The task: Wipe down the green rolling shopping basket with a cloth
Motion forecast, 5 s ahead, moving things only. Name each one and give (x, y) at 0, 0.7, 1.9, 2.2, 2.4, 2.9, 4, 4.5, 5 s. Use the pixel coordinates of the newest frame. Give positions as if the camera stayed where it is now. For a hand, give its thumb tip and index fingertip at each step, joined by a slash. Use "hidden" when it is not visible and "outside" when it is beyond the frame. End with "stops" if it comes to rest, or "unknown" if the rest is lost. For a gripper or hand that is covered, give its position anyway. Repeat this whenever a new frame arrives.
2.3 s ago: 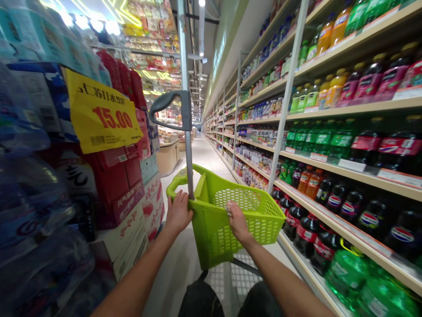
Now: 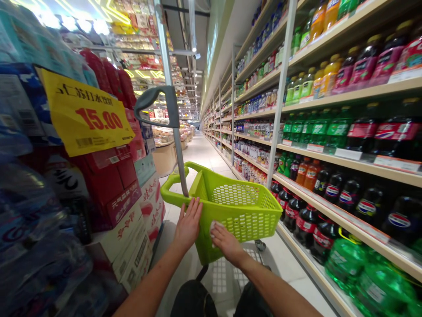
small white cloth: (215, 228) (235, 224) (262, 223) (271, 223) (275, 209) hidden (213, 204) (191, 207) (182, 187)
left hand: (194, 219)/(202, 203) (207, 216)/(213, 202) (230, 224)/(235, 209) (230, 226)/(234, 210) (231, 226)/(234, 211) (212, 220)/(216, 205) (180, 213)/(184, 195) (180, 218)/(187, 198) (169, 216)/(176, 196)
right hand: (212, 233)/(208, 232) (234, 228)/(228, 225) (262, 227)/(255, 224) (275, 229)/(265, 224) (278, 225)/(269, 219) unknown

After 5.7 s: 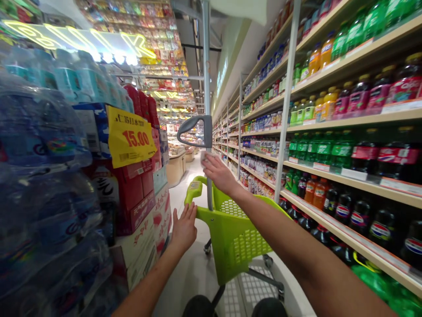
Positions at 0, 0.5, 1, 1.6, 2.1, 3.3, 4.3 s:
green rolling shopping basket: (239, 227) (242, 226) (241, 224) (240, 222) (238, 221) (223, 224) (222, 225)
small white cloth: (204, 158) (211, 199) (215, 233) (212, 206) (222, 211) (251, 207) (216, 213)
left hand: (190, 227)/(197, 207) (193, 227)/(200, 207) (195, 228)/(202, 209) (196, 216)/(203, 206) (211, 219)/(213, 214) (212, 227)/(218, 207) (211, 218)/(211, 198)
right hand: (207, 181)/(201, 180) (210, 212)/(205, 210) (212, 240)/(210, 240) (213, 219)/(206, 218) (225, 222)/(216, 220) (249, 219)/(239, 207) (225, 221)/(218, 202)

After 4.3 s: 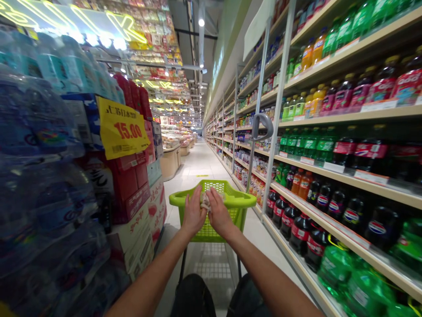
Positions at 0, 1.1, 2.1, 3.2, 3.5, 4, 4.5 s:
small white cloth: (206, 201) (204, 195) (186, 193) (221, 195) (226, 198) (226, 199) (216, 198)
left hand: (202, 205)/(203, 187) (200, 200)/(203, 194) (189, 198)/(192, 193) (216, 200)/(220, 193) (217, 202)/(222, 193) (219, 205)/(223, 195) (216, 204)/(220, 194)
right hand: (215, 208)/(209, 191) (238, 215)/(231, 201) (241, 216)/(234, 202) (241, 216)/(233, 202) (242, 217)/(234, 202) (242, 217)/(233, 202) (240, 212)/(233, 197)

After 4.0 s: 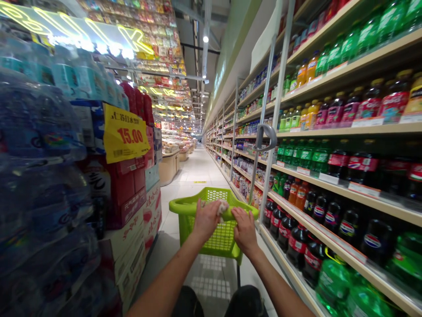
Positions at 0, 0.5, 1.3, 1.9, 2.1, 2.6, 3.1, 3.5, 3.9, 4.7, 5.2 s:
small white cloth: (223, 207) (213, 205) (234, 209) (227, 213) (248, 210) (253, 208) (254, 207) (250, 207) (244, 208) (239, 205) (225, 206)
left hand: (216, 213)/(221, 203) (213, 212)/(217, 202) (204, 220)/(200, 202) (203, 220)/(200, 203) (203, 219)/(200, 203) (202, 221)/(201, 203) (201, 221)/(201, 204) (201, 222)/(201, 204) (201, 224)/(202, 205) (206, 226)/(205, 205) (201, 227)/(200, 207)
right hand: (239, 226)/(230, 210) (237, 221)/(230, 206) (240, 215)/(232, 207) (227, 221)/(224, 211) (252, 218)/(244, 210) (249, 215)/(241, 209) (251, 214)/(243, 207) (247, 216)/(239, 205) (241, 214)/(234, 204) (239, 213)/(231, 202) (229, 214)/(221, 205)

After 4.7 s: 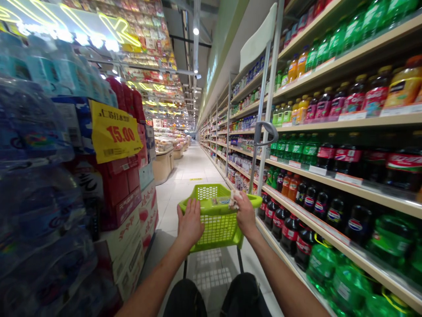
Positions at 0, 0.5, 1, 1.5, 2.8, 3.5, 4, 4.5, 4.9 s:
green rolling shopping basket: (215, 216) (215, 216) (217, 215) (213, 218) (206, 220) (211, 222) (209, 221) (209, 223) (206, 222)
small white cloth: (234, 200) (220, 202) (231, 200) (232, 201) (235, 204) (238, 205) (234, 208) (249, 203) (246, 220)
left hand: (202, 222)/(200, 202) (198, 223)/(196, 203) (200, 220)/(200, 206) (203, 229)/(205, 207) (214, 229)/(219, 211) (210, 229)/(215, 211) (213, 237)/(216, 214) (214, 240)/(216, 216) (213, 238)/(211, 216)
right hand: (234, 208)/(226, 198) (225, 209)/(217, 201) (236, 209)/(228, 200) (234, 212)/(225, 203) (240, 216)/(232, 210) (243, 212)/(235, 207) (241, 214)/(234, 210) (252, 208)/(244, 202) (252, 222)/(243, 216)

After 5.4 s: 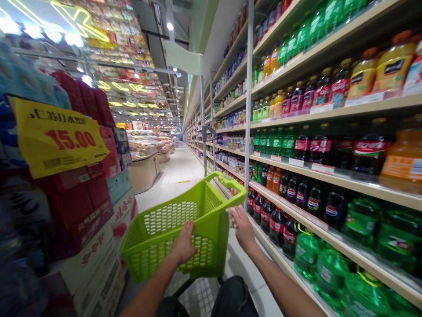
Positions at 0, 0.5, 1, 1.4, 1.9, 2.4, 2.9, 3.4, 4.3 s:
green rolling shopping basket: (185, 230) (184, 232) (182, 235) (182, 236) (181, 238) (181, 239) (183, 238) (186, 239) (188, 233)
small white cloth: (232, 217) (235, 206) (219, 233) (223, 210) (204, 219) (203, 221) (196, 225) (209, 217) (189, 228)
left hand: (193, 250)/(190, 224) (191, 253)/(190, 225) (189, 257)/(190, 226) (189, 258)/(190, 227) (187, 261)/(187, 230) (173, 265)/(174, 235) (172, 267)/(174, 236) (162, 271)/(165, 239) (157, 277)/(162, 244)
right hand: (237, 225)/(229, 215) (241, 219)/(233, 207) (229, 235)/(219, 227) (229, 213)/(221, 204) (211, 222)/(204, 220) (205, 225)/(200, 223) (197, 236)/(192, 227) (214, 223)/(204, 218) (198, 243)/(187, 237)

